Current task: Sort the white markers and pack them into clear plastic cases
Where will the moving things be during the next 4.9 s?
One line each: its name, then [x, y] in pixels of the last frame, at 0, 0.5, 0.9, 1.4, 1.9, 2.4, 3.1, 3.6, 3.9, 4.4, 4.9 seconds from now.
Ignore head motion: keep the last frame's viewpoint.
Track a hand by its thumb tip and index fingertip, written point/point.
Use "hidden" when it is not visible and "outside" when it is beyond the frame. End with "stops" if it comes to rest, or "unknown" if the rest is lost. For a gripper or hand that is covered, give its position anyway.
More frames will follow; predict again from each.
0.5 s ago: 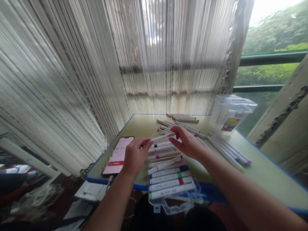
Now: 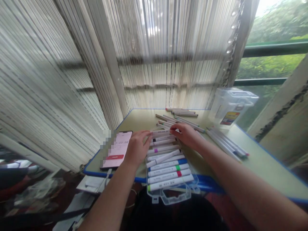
white marker: [166, 157] [166, 157] [166, 157] [163, 156] [161, 151] [163, 148] [162, 150] [163, 151] [161, 151] [161, 151] hidden
left hand: [150, 137]/[152, 134] [151, 139]/[153, 138] [151, 139]/[151, 138] [141, 140]/[147, 137] [148, 141]/[153, 139] [154, 148]/[157, 147] [156, 149]/[159, 152] [157, 150]/[160, 153] [153, 151]/[155, 153] [162, 218]/[162, 168] [157, 177]/[158, 161]
right hand: [171, 131]/[169, 131] [170, 133]/[169, 133] [170, 134]/[169, 135] [169, 153]/[166, 150] [170, 152]/[169, 150] [171, 144]/[169, 143] [169, 149]/[168, 149] [172, 147]/[171, 147] [172, 143]/[172, 145] [172, 168]/[166, 154] [184, 177]/[177, 158]

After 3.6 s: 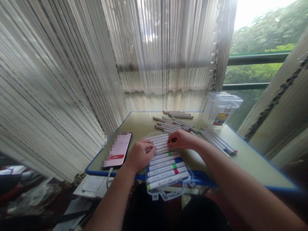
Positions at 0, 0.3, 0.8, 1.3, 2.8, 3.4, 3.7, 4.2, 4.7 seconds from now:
flat clear plastic marker case: [166, 163] [166, 163] [163, 163] [166, 156] [164, 147] [167, 148] [162, 150] [163, 143] [162, 147]
left hand: [156, 149]/[158, 152] [152, 149]/[154, 151] [161, 209]/[161, 165] [155, 172]/[157, 158] [152, 138]/[156, 134] [154, 140]/[158, 137] [155, 139]/[158, 136] [175, 150]/[163, 133] [171, 166]/[174, 146]
right hand: [169, 146]/[168, 146] [169, 142]/[170, 144] [169, 163]/[164, 152] [180, 171]/[174, 155] [166, 140]/[171, 144] [174, 137]/[179, 139] [174, 141]/[171, 140] [173, 144]/[177, 148] [180, 136]/[180, 144]

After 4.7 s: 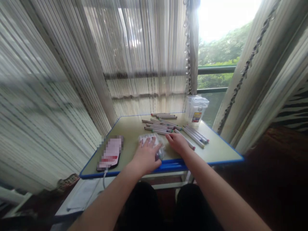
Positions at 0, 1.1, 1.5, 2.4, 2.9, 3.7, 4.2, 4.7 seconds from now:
flat clear plastic marker case: [152, 146] [153, 151] [155, 153] [155, 146] [157, 145] [155, 144] [157, 149] [156, 150]
left hand: [160, 160]/[162, 143] [151, 165]/[149, 151] [147, 159]/[144, 146] [143, 143]/[142, 137] [148, 144]/[143, 136] [151, 151]/[146, 139] [154, 163]/[158, 149] [155, 164]/[157, 151]

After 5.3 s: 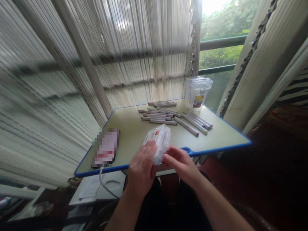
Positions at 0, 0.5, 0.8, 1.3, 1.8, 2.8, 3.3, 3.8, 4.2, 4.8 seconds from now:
flat clear plastic marker case: [158, 143] [159, 143] [159, 143] [155, 152] [159, 146] [159, 149] [149, 146] [124, 111] [124, 117] [121, 119]
left hand: [156, 160]/[157, 146] [157, 157]/[155, 144] [155, 158]/[154, 146] [146, 161]/[143, 149] [152, 155]/[148, 142] [153, 156]/[149, 143] [142, 151]/[137, 140] [118, 115]/[115, 106] [118, 122]/[118, 117] [109, 126]/[114, 120]
right hand: [163, 158]/[162, 158] [160, 155]/[157, 155] [162, 154]/[161, 158] [178, 130]/[167, 127] [176, 133]/[169, 132] [176, 134]/[170, 132] [166, 135]/[162, 133] [133, 115]/[133, 110] [132, 120]/[132, 114] [130, 125]/[127, 120]

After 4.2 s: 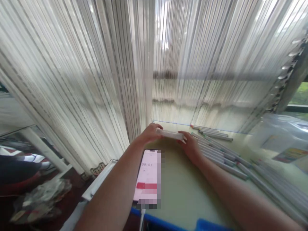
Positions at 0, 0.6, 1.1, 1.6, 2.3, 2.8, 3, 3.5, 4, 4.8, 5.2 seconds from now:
flat clear plastic marker case: [170, 135] [162, 133] [161, 134] [161, 133] [163, 134] [162, 134] [163, 134] [160, 134] [155, 128] stops
left hand: [162, 138]/[162, 131] [150, 138]/[155, 132] [148, 133]/[154, 133] [150, 130]/[152, 128] [156, 133]/[153, 131] [156, 132]/[153, 130] [156, 132]/[153, 130] [155, 130]/[150, 126] [192, 119]/[185, 113] [232, 144]/[229, 144] [242, 150]/[240, 151]
right hand: [177, 140]/[177, 133] [173, 145]/[169, 137] [173, 146]/[169, 137] [174, 146]/[170, 139] [177, 147]/[172, 140] [176, 148]/[170, 140] [176, 147]/[170, 138] [176, 147]/[170, 136] [264, 144]/[252, 124] [291, 146]/outside [283, 147]/[304, 138]

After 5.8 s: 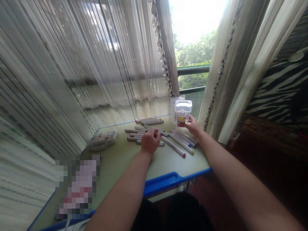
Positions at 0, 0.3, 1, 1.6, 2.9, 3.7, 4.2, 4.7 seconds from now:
tall clear plastic box with handled lid: [177, 118] [173, 121] [168, 126] [167, 126] [165, 126] [159, 135] [165, 132] [155, 135]
left hand: [157, 132]/[158, 133] [167, 136]/[156, 121] [164, 134]/[155, 121] [161, 133]/[158, 121] [160, 132]/[154, 121] [145, 123]/[151, 121] [162, 145]/[156, 120] [158, 140]/[154, 129]

